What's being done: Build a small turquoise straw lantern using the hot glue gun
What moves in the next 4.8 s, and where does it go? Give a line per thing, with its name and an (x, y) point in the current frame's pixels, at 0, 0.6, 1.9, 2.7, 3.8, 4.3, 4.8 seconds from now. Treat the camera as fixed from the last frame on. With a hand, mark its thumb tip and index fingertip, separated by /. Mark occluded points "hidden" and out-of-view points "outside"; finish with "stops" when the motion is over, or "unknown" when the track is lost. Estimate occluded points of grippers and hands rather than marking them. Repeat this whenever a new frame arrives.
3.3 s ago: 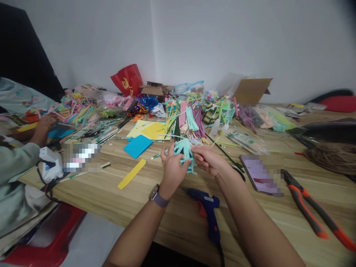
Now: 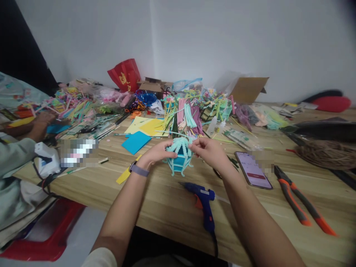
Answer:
short turquoise pipe cleaner piece: (191, 141) (198, 144) (187, 142) (206, 138) (205, 159) (206, 161) (199, 159)
orange and grey pliers: (293, 194) (293, 194) (293, 194) (293, 194) (293, 194) (301, 197) (280, 192)
left hand: (179, 157)/(181, 150) (170, 152)/(177, 146) (174, 144)/(184, 139) (167, 130)/(172, 129) (207, 164)/(207, 170) (207, 165)/(207, 172) (202, 164)/(202, 166)
right hand: (190, 146)/(194, 151) (196, 142)/(198, 147) (190, 146)/(191, 150) (203, 137)/(206, 141) (234, 154)/(235, 158) (283, 194)/(302, 203) unknown

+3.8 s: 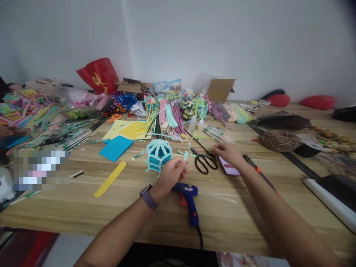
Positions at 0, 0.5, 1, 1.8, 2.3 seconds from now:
orange and grey pliers: (258, 170) (261, 178) (246, 178) (192, 178) (197, 185)
left hand: (188, 162)/(188, 167) (188, 163)/(189, 170) (182, 163)/(182, 165) (154, 151)/(153, 151) (156, 148)/(152, 149)
right hand: (212, 149)/(213, 152) (251, 178)/(264, 183) unknown

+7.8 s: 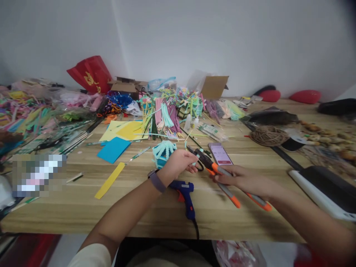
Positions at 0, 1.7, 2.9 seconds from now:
left hand: (198, 158)/(198, 164) (195, 166)/(195, 170) (191, 165)/(192, 171)

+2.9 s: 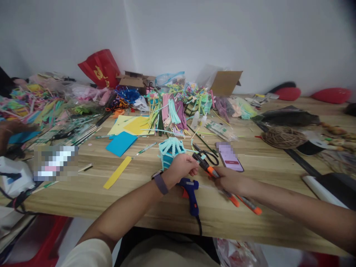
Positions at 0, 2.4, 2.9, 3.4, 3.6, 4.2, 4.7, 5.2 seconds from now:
short turquoise pipe cleaner piece: hidden (186, 153) (192, 148) (186, 145) (194, 155) (192, 161) (194, 154) (191, 146)
orange and grey pliers: (220, 179) (262, 167) (257, 166) stops
black scissors: (207, 154) (207, 154) (202, 157) (210, 155) (206, 153) (207, 155) (214, 153) (209, 166)
left hand: (198, 163)/(198, 169) (185, 159)/(186, 160) (191, 154)/(191, 154) (186, 152)/(186, 151) (192, 159)/(194, 158) (194, 161)/(197, 160) (191, 155)/(190, 156) (188, 149)/(186, 151)
right hand: (219, 186)/(214, 182) (259, 156)/(263, 160) (206, 162)/(203, 155) (202, 161)/(203, 152) (195, 157)/(201, 149) (197, 158)/(199, 150) (203, 152)/(208, 148) (198, 166)/(202, 163)

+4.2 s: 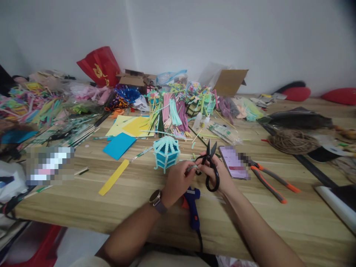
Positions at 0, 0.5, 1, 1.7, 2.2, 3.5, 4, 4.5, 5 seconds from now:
short turquoise pipe cleaner piece: (192, 168) (195, 160) (192, 152) (191, 165) hidden (197, 168) (198, 171) (199, 173) (193, 171)
black scissors: (209, 163) (218, 162) (211, 174) (204, 177) (205, 176) (202, 182) stops
left hand: (195, 167)/(198, 166) (192, 162)/(190, 162) (188, 156)/(186, 156) (196, 167)/(195, 166) (196, 166)/(193, 166) (201, 168)/(198, 174) (201, 174)/(202, 180) (200, 176)/(199, 181) (195, 175)/(195, 176)
right hand: (198, 165)/(201, 155) (205, 159)/(210, 153) (200, 173)/(204, 169) (193, 176)/(196, 171) (195, 172)/(200, 173) (201, 171)/(197, 174) (200, 173)/(201, 176) (198, 174)/(203, 176) (193, 170)/(197, 173)

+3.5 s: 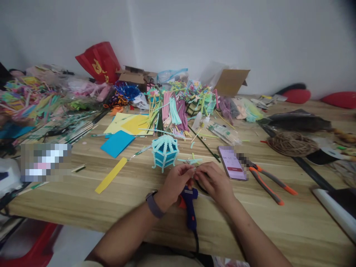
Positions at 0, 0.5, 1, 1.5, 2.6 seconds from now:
left hand: (199, 168)/(197, 174) (200, 174)/(200, 180) (198, 176)/(197, 181) (193, 175)/(193, 176) (156, 152)/(158, 144)
right hand: (199, 172)/(195, 175) (198, 173)/(199, 176) (196, 174)/(202, 176) (191, 170)/(195, 173) (169, 149)/(173, 155)

